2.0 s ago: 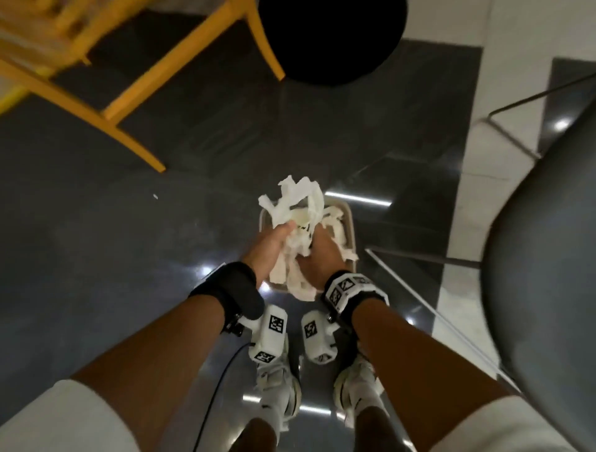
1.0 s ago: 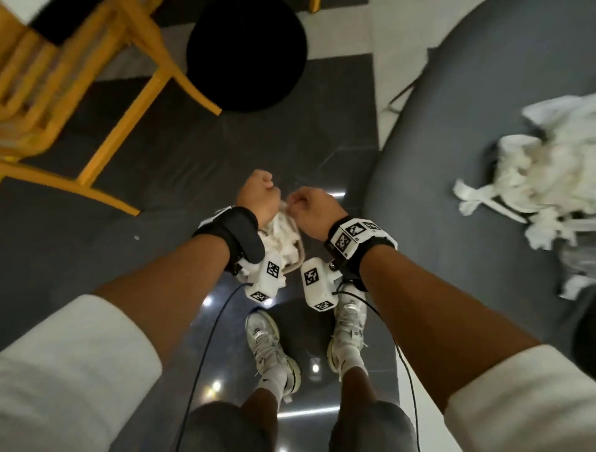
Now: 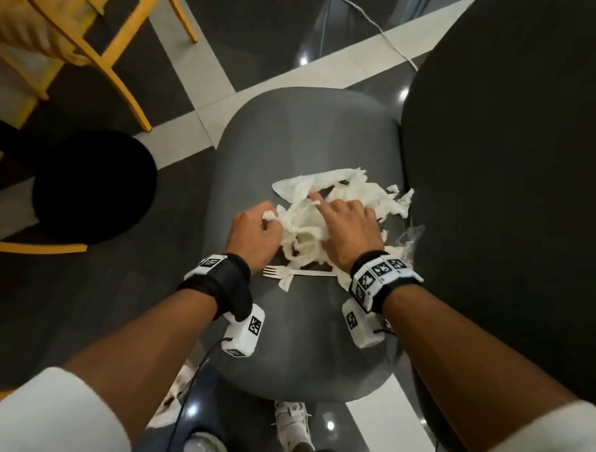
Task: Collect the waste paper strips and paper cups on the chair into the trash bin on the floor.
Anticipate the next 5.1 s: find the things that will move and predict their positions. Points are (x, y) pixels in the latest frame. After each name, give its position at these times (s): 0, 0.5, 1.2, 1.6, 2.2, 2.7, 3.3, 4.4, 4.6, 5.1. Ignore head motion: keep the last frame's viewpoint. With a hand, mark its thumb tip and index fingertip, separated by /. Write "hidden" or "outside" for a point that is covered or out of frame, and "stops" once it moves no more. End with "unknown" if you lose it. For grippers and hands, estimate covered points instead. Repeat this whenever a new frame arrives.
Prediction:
crumpled wad of white paper: (305, 226) (270, 226) (127, 307) (69, 393) (148, 380) (152, 371) (116, 399) hidden hidden hidden
bunch of paper strips and plastic cutlery: (359, 191) (359, 191) (359, 191) (359, 191) (359, 191) (359, 191) (359, 191) (346, 229) (343, 220) (319, 210)
left hand: (272, 224)/(273, 228) (262, 227)/(255, 212) (79, 311)/(83, 298) (37, 410)/(29, 391) (146, 396)/(143, 374) (99, 414)/(99, 397) (121, 331)/(128, 322) (337, 260)/(348, 198) (322, 241)/(328, 217) (295, 229)/(297, 224)
right hand: (325, 241)/(317, 196) (253, 215)/(257, 207) (119, 313)/(120, 317) (53, 386)/(63, 378) (149, 390)/(132, 364) (156, 400)/(148, 378) (149, 340)/(145, 333) (371, 265)/(371, 256) (375, 229)/(379, 211) (368, 209)/(366, 206)

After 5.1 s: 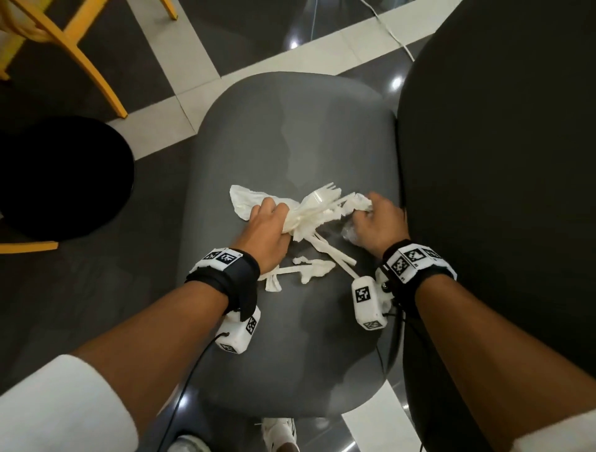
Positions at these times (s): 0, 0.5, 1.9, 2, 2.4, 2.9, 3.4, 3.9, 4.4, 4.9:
bunch of paper strips and plastic cutlery: (307, 211) (180, 230) (127, 383) (134, 379) (127, 381) hidden hidden hidden (130, 383) (130, 383)
white plastic forks with paper scraps: (300, 269) (300, 269) (300, 269) (300, 269) (300, 269) (300, 269) (302, 248) (263, 264) (76, 375) (106, 396)
small white paper scrap: (356, 335) (356, 335) (356, 335) (356, 335) (356, 335) (356, 335) (375, 272) hidden hidden hidden
left hand: (281, 232)/(284, 227) (154, 265)/(145, 272) (120, 395)/(118, 380) (129, 392)/(128, 379) (119, 397)/(127, 379) (201, 302)/(202, 271) (311, 278)/(325, 254) (246, 276)/(259, 268) (68, 396)/(49, 355) (107, 397)/(97, 375)
right hand: (361, 210)/(358, 206) (204, 243)/(178, 193) (145, 401)/(127, 369) (150, 406)/(139, 370) (130, 400)/(129, 364) (227, 316)/(224, 320) (356, 279)/(368, 259) (282, 279)/(280, 279) (110, 378)/(119, 384) (138, 394)/(141, 361)

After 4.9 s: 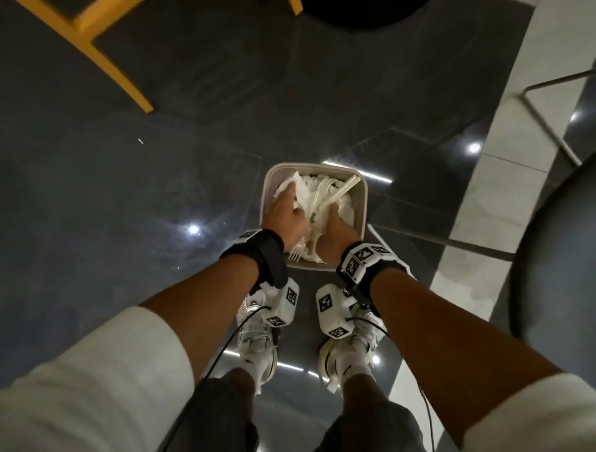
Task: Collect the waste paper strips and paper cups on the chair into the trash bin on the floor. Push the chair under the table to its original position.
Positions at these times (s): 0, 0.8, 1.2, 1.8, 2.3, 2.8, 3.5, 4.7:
white plastic forks with paper scraps: (300, 210) (320, 282) hidden hidden hidden hidden hidden hidden
left hand: (296, 210)/(293, 180) (145, 413)/(180, 380) outside outside outside outside unknown
right hand: (320, 234)/(333, 205) outside outside outside outside outside unknown

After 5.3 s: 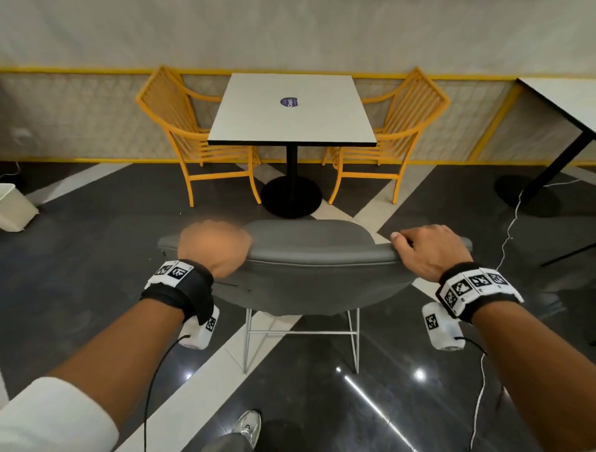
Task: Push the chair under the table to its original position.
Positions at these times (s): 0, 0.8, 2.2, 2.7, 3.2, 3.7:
gray padded chair: (307, 270) (305, 263) (300, 196) (298, 182) stops
left hand: (240, 232)/(227, 251) (231, 222)/(222, 238) (246, 120)/(240, 133) (248, 102)/(240, 114) stops
right hand: (394, 235)/(406, 256) (398, 221)/(408, 238) (356, 124)/(362, 135) (349, 105)/(357, 116) stops

